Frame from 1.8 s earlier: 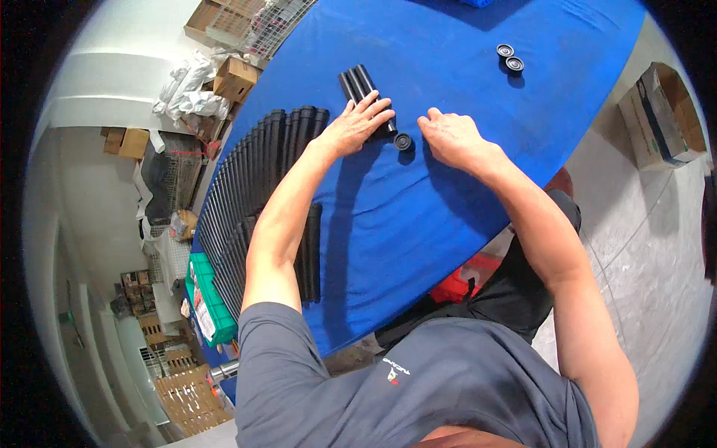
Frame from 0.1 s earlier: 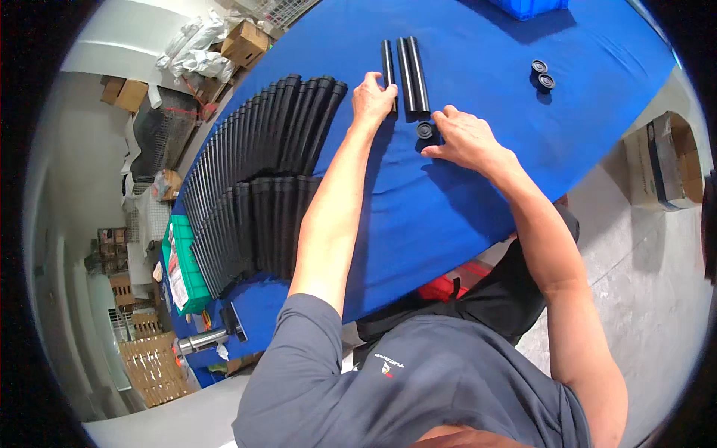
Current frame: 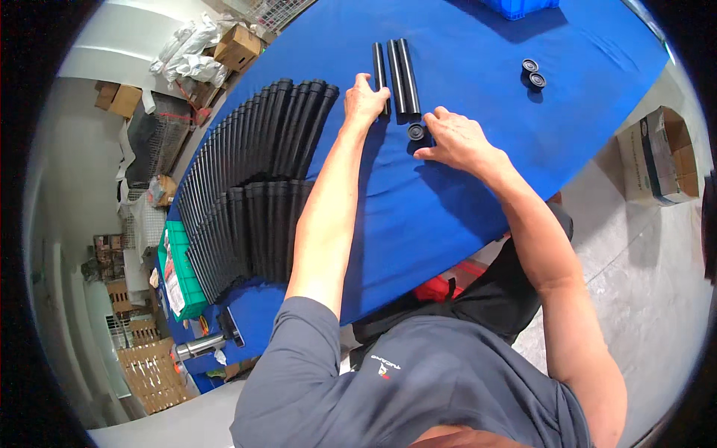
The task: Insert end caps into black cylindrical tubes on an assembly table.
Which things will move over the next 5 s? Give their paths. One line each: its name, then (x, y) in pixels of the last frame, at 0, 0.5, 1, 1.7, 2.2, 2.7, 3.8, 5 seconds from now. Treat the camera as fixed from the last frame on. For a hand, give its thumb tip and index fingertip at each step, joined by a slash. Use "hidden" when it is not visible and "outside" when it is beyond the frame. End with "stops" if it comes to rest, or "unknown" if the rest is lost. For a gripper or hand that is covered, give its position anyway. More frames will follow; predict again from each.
black cylindrical tube: (382, 81) (375, 162) (382, 247) (382, 252) (343, 241) (381, 229) (371, 261) (372, 262)
left hand: (385, 89)/(363, 73) (385, 170)/(379, 157) (387, 256)/(375, 240) (374, 274)/(369, 256) (374, 254)/(363, 232) (383, 252)/(370, 242) (359, 271)/(365, 257) (368, 276)/(368, 253)
right hand: (422, 154)/(435, 128) (431, 157)/(435, 127) (396, 265)/(364, 235) (396, 267)/(372, 252) (399, 263)/(380, 224) (413, 233)/(411, 221) (390, 267)/(369, 258) (386, 271)/(376, 263)

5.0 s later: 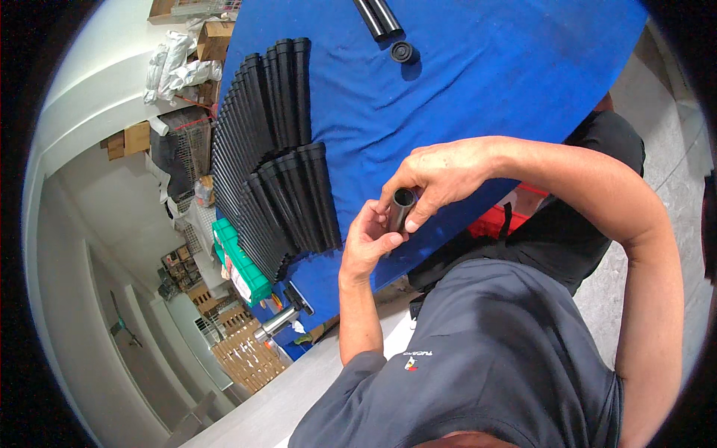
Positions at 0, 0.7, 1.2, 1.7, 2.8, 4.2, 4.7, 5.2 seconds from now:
black cylindrical tube: (398, 217) (392, 163) (365, 109) (357, 104) (375, 76) (381, 75) stops
round black end cap: (402, 53) (402, 53) (402, 53) (420, 40) (461, 48) stops
left hand: (398, 234)/(397, 204) (384, 168)/(375, 155) (380, 101)/(381, 84) (368, 97)/(374, 83) (411, 60)/(404, 50) (379, 71)/(376, 64) (382, 68)/(378, 59) (386, 71)/(373, 59)
right hand: (411, 228)/(402, 218) (396, 161)/(400, 150) (404, 113)/(409, 91) (436, 57)/(408, 38) (460, 65)/(453, 43) (447, 71)/(450, 53) (448, 69)/(443, 43) (437, 70)/(440, 61)

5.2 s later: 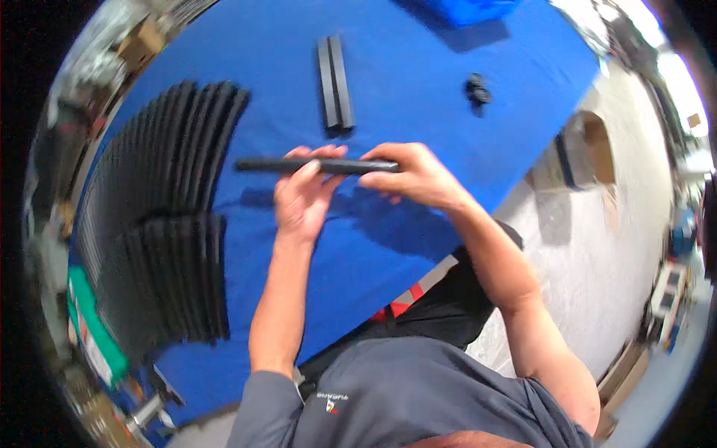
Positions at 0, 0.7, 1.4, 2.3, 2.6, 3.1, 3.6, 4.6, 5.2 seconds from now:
round black end cap: (390, 167) (369, 171) (380, 176) (385, 178) (377, 181) (378, 181) (383, 185) (376, 184) (384, 183)
left hand: (312, 166)/(305, 150) (296, 167)/(295, 154) (308, 165)/(310, 154) (317, 169)/(319, 155) (311, 169)/(315, 155) (314, 170)/(317, 154) stops
right hand: (364, 180)/(362, 169) (355, 183)/(354, 171) (366, 193)/(366, 178) (370, 190)/(372, 174) (366, 189)/(369, 174) stops

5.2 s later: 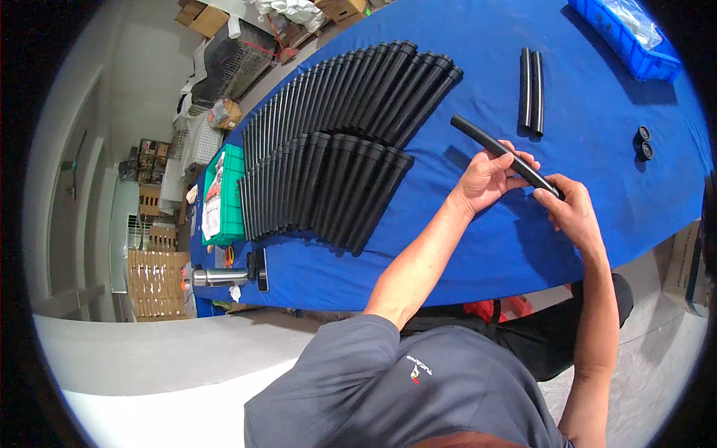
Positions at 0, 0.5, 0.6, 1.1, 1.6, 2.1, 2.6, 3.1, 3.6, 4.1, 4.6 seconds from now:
right hand: (539, 195)/(543, 186) (538, 186)/(547, 168) (535, 204)/(538, 189) (541, 186)/(549, 168) (539, 195)/(542, 189) (539, 189)/(547, 173) (540, 194)/(545, 177) (540, 190)/(548, 174) (538, 198)/(542, 191) (540, 187)/(552, 166) (541, 194)/(546, 183)

